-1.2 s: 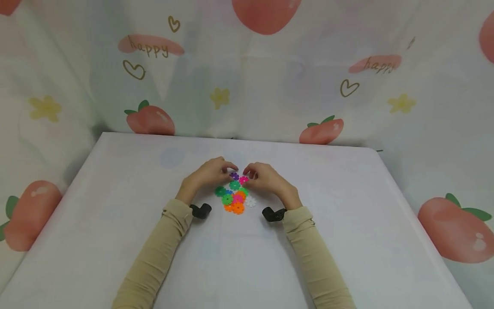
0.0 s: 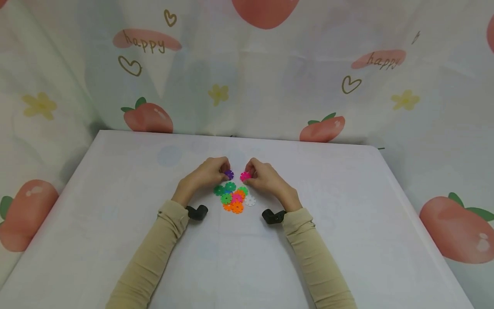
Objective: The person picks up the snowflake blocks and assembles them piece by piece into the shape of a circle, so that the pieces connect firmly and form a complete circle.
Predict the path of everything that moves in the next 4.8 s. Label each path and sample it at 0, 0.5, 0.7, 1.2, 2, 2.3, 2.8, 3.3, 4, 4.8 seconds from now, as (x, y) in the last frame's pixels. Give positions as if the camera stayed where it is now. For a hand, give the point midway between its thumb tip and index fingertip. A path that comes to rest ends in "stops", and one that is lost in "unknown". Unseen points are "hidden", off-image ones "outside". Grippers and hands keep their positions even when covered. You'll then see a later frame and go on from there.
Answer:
purple snowflake block: (229, 174) (229, 172) (230, 171) (234, 167) (239, 163) (240, 164) (240, 165) (241, 164) (234, 173) (219, 172)
pink snowflake block: (245, 176) (246, 174) (247, 173) (245, 166) (246, 164) (247, 165) (247, 166) (247, 165) (243, 171) (223, 166)
left hand: (239, 175) (238, 174) (238, 173) (242, 170) (247, 167) (248, 167) (248, 167) (248, 166) (248, 168) (230, 166)
right hand: (254, 176) (252, 175) (254, 173) (253, 168) (255, 166) (256, 167) (255, 168) (254, 167) (249, 170) (246, 178)

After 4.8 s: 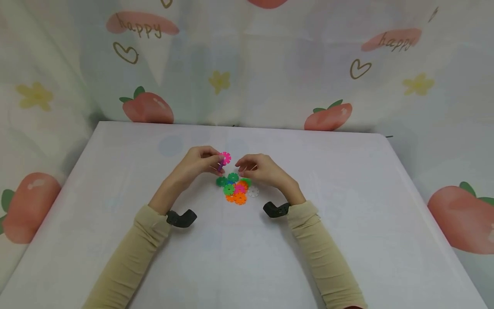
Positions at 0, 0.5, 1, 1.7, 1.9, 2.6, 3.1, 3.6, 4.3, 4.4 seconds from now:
purple snowflake block: (221, 165) (217, 161) (213, 161) (214, 162) (212, 161) (215, 161) (218, 167) (218, 170) (211, 184) (209, 180)
pink snowflake block: (225, 158) (224, 156) (222, 156) (223, 156) (220, 154) (222, 155) (225, 161) (223, 164) (212, 175) (209, 171)
dark green snowflake block: (232, 178) (232, 178) (225, 179) (228, 175) (230, 168) (235, 157) (234, 160) (232, 161) (223, 164) (219, 160)
left hand: (232, 158) (232, 158) (232, 158) (232, 158) (231, 157) (231, 158) (232, 164) (232, 170) (231, 167) (228, 163)
right hand: (249, 170) (244, 178) (240, 179) (241, 176) (243, 169) (247, 157) (246, 161) (245, 161) (237, 162) (235, 165)

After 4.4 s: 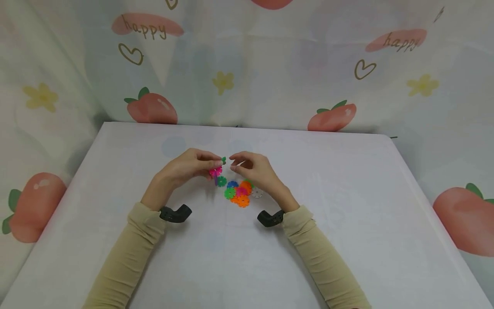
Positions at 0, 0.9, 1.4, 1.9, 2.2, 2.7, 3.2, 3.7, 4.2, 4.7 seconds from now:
purple snowflake block: (217, 181) (220, 180) (221, 176) (202, 212) (202, 212) (202, 212) (202, 212) (202, 212) (202, 212) hidden
pink snowflake block: (215, 172) (218, 170) (220, 167) (207, 217) stops
dark green snowflake block: (223, 160) (223, 159) (234, 175) (245, 191) stops
dark green snowflake block: (222, 181) (224, 182) (231, 161) (235, 158) stops
left hand: (231, 164) (231, 162) (230, 161) (230, 164) (230, 165) (231, 164) (235, 166) (220, 185) (207, 213) (213, 210)
right hand: (239, 165) (234, 182) (245, 160) stops

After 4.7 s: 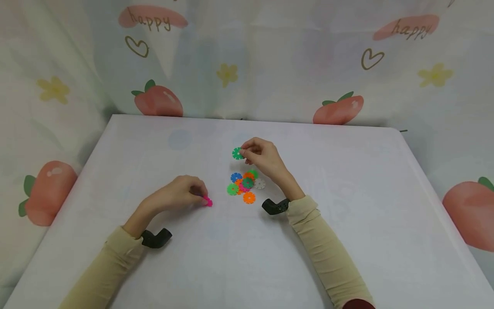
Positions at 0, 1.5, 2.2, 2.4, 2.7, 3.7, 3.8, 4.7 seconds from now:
purple snowflake block: hidden (221, 159) (221, 162) (221, 163) (220, 164) (218, 170) stops
pink snowflake block: (208, 202) (228, 153) (228, 157) (229, 159) (228, 159) (221, 162) (220, 162) (217, 164)
dark green snowflake block: (238, 153) (240, 155) (238, 160) (239, 162) (238, 163) (231, 159) (229, 159) (225, 161)
left hand: (216, 201) (237, 156) (237, 160) stops
right hand: (250, 152) (250, 151) (247, 157) (246, 158) (246, 160) (249, 166) stops

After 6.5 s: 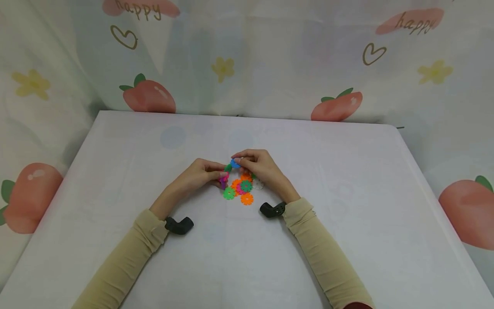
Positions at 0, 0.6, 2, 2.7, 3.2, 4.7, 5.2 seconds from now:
purple snowflake block: (223, 185) (222, 187) (219, 199) (219, 198) (221, 198) stops
pink snowflake block: (224, 179) (223, 181) (217, 189) (215, 189) (215, 190) stops
dark green snowflake block: (228, 167) (228, 171) (223, 180) (218, 181) (219, 182) stops
blue snowflake block: (235, 163) (235, 168) (228, 174) (220, 175) stops
light green snowflake block: (229, 193) (229, 193) (229, 193) (223, 196) (229, 178) (229, 172) (231, 170)
right hand: (243, 160) (244, 163) (239, 166) (236, 197) (241, 179) (241, 175) (246, 167)

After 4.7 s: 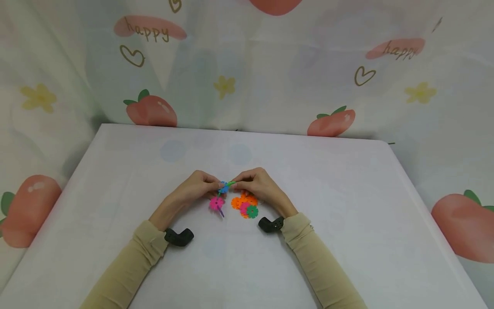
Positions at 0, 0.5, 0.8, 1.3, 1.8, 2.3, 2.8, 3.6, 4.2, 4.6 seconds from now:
light green snowflake block: hidden (251, 189) (251, 189) (249, 188) (249, 188) (249, 182) (245, 178) (244, 182) (241, 186) (241, 185)
right hand: (241, 186) (246, 179) (256, 180) (261, 188) (264, 190) (261, 180) (257, 176) (255, 180) (254, 184) (252, 183)

